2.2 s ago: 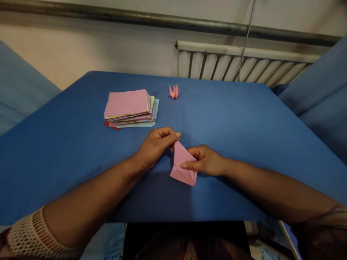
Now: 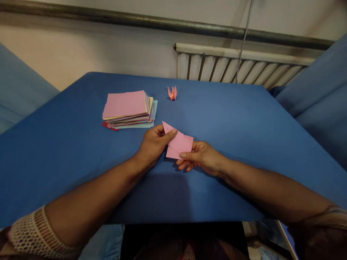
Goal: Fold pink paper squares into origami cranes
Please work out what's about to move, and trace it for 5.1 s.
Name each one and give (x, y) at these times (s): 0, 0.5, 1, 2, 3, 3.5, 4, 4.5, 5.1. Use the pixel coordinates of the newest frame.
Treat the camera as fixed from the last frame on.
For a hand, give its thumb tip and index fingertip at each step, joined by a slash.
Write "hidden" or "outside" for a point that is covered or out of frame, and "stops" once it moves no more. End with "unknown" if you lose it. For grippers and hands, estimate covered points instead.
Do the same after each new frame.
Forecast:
partly folded pink origami paper: (178, 143) (179, 141) (177, 148) (172, 145) (174, 147) (174, 148) (174, 148) (174, 148) (172, 147)
left hand: (180, 131)/(177, 135) (182, 135)/(179, 136) (179, 138)/(176, 139) (176, 164)/(178, 143) (174, 162)/(177, 141) (174, 162)/(178, 140) (174, 163)/(178, 141) (176, 164)/(178, 140) (171, 153)/(167, 130)
right hand: (177, 156)/(177, 156) (176, 154)/(176, 157) (184, 154)/(186, 144) (176, 185)/(170, 155) (182, 192)/(176, 164) (187, 168)/(179, 157) (189, 163)/(182, 162) (176, 151)/(181, 143) (172, 152)/(179, 141)

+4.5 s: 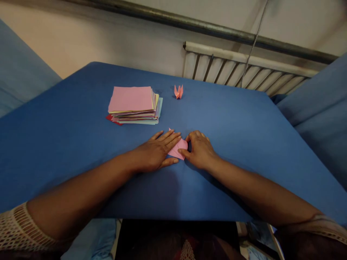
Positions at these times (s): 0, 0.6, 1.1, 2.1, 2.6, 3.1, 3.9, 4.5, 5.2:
partly folded pink origami paper: (178, 147) (176, 145) (175, 147) (181, 150) (179, 144) (179, 133) (187, 137) (185, 134) (184, 133)
left hand: (179, 163)/(182, 139) (175, 151)/(171, 128) (173, 143)/(174, 142) (184, 147)/(182, 146) (184, 139)/(179, 133) (182, 135)/(178, 128) (186, 140)/(182, 135) (184, 134)/(177, 130) (179, 135)/(179, 135)
right hand: (179, 149)/(185, 142) (176, 151)/(183, 140) (176, 146)/(182, 147) (185, 136)/(188, 128) (185, 140)/(188, 134) (190, 133)/(193, 130) (183, 145)/(179, 143) (196, 129)/(189, 132) (196, 126)/(190, 132)

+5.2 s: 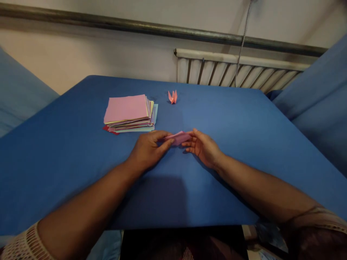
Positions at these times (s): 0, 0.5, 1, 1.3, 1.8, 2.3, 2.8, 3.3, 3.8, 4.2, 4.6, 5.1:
partly folded pink origami paper: (179, 138) (178, 144) (182, 144) (183, 144) (181, 144) stops
left hand: (174, 140)/(175, 140) (174, 141)/(172, 136) (179, 152)/(179, 151) (179, 154)/(179, 153) (176, 151)/(176, 154) (177, 149)/(173, 152) (177, 148)/(171, 152) (177, 149)/(172, 152) (177, 148)/(172, 152) (173, 148)/(174, 146) (174, 155)/(177, 153) (175, 146)/(179, 145)
right hand: (191, 129)/(186, 135) (183, 141)/(186, 138) (192, 142)/(193, 139) (192, 154)/(186, 148) (188, 151)/(188, 152) (189, 150)/(192, 152) (190, 149)/(192, 152) (194, 150)/(187, 146) (189, 165)/(183, 153) (189, 165)/(184, 153) (187, 159)/(183, 153) (186, 144)/(185, 144)

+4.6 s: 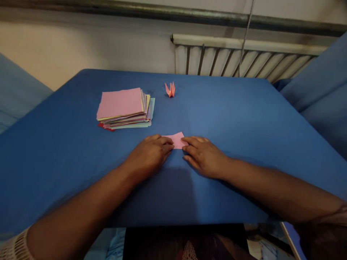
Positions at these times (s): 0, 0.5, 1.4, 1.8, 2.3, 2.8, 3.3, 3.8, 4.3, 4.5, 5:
partly folded pink origami paper: (177, 141) (177, 139) (181, 137) (180, 136) (181, 136) stops
left hand: (171, 152)/(175, 149) (172, 143)/(177, 142) (172, 148)/(178, 144) (172, 145)/(173, 146) (175, 143)/(176, 144) stops
right hand: (185, 156)/(181, 150) (184, 140)/(183, 140) (189, 144)/(182, 140) (185, 141)/(182, 142) (185, 137)/(185, 141) (185, 136)/(187, 141) (185, 137)/(189, 141) (186, 138)/(188, 141) (186, 138)/(188, 141) (186, 139)/(188, 140) (188, 149)/(179, 140)

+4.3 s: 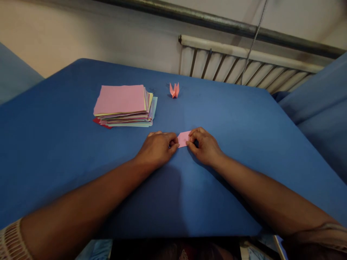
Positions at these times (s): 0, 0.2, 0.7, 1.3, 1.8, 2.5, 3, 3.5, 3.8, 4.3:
left hand: (178, 145)/(178, 146) (178, 145)/(178, 146) (177, 145)/(176, 145) (173, 150)/(177, 150) (168, 147)/(166, 148) (172, 147)/(166, 147) (177, 167)/(181, 143) stops
right hand: (189, 142)/(191, 145) (189, 142)/(190, 144) (190, 153)/(181, 143) (185, 159)/(180, 144) (186, 159)/(179, 145) (186, 159)/(179, 145) (186, 160)/(180, 144) (187, 157)/(184, 137) (186, 161)/(181, 142) (193, 148)/(188, 140)

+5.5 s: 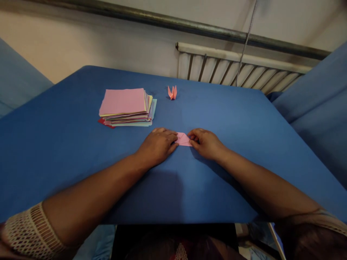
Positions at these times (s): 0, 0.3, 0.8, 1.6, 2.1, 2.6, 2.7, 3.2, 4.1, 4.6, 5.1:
partly folded pink origami paper: (183, 139) (179, 140) (180, 142) (181, 143) (180, 141) (180, 141) (181, 141) (178, 144) (176, 136) (171, 138) (168, 128)
left hand: (178, 144)/(179, 141) (176, 147)/(179, 144) (181, 147)/(178, 144) (174, 140)/(176, 138) (174, 151)/(179, 141) (173, 151)/(178, 144) (173, 149)/(177, 144) (173, 144)/(175, 145) (175, 136)/(169, 134) (172, 135)/(168, 132) (178, 138)/(174, 127)
right hand: (191, 141)/(188, 138) (187, 149)/(184, 147) (182, 144)/(181, 143) (182, 137)/(184, 138) (189, 145)/(183, 139) (189, 142)/(184, 140) (188, 138)/(184, 139) (177, 141)/(182, 138) (167, 143)/(171, 140) (174, 137)/(175, 139) (178, 130)/(177, 133)

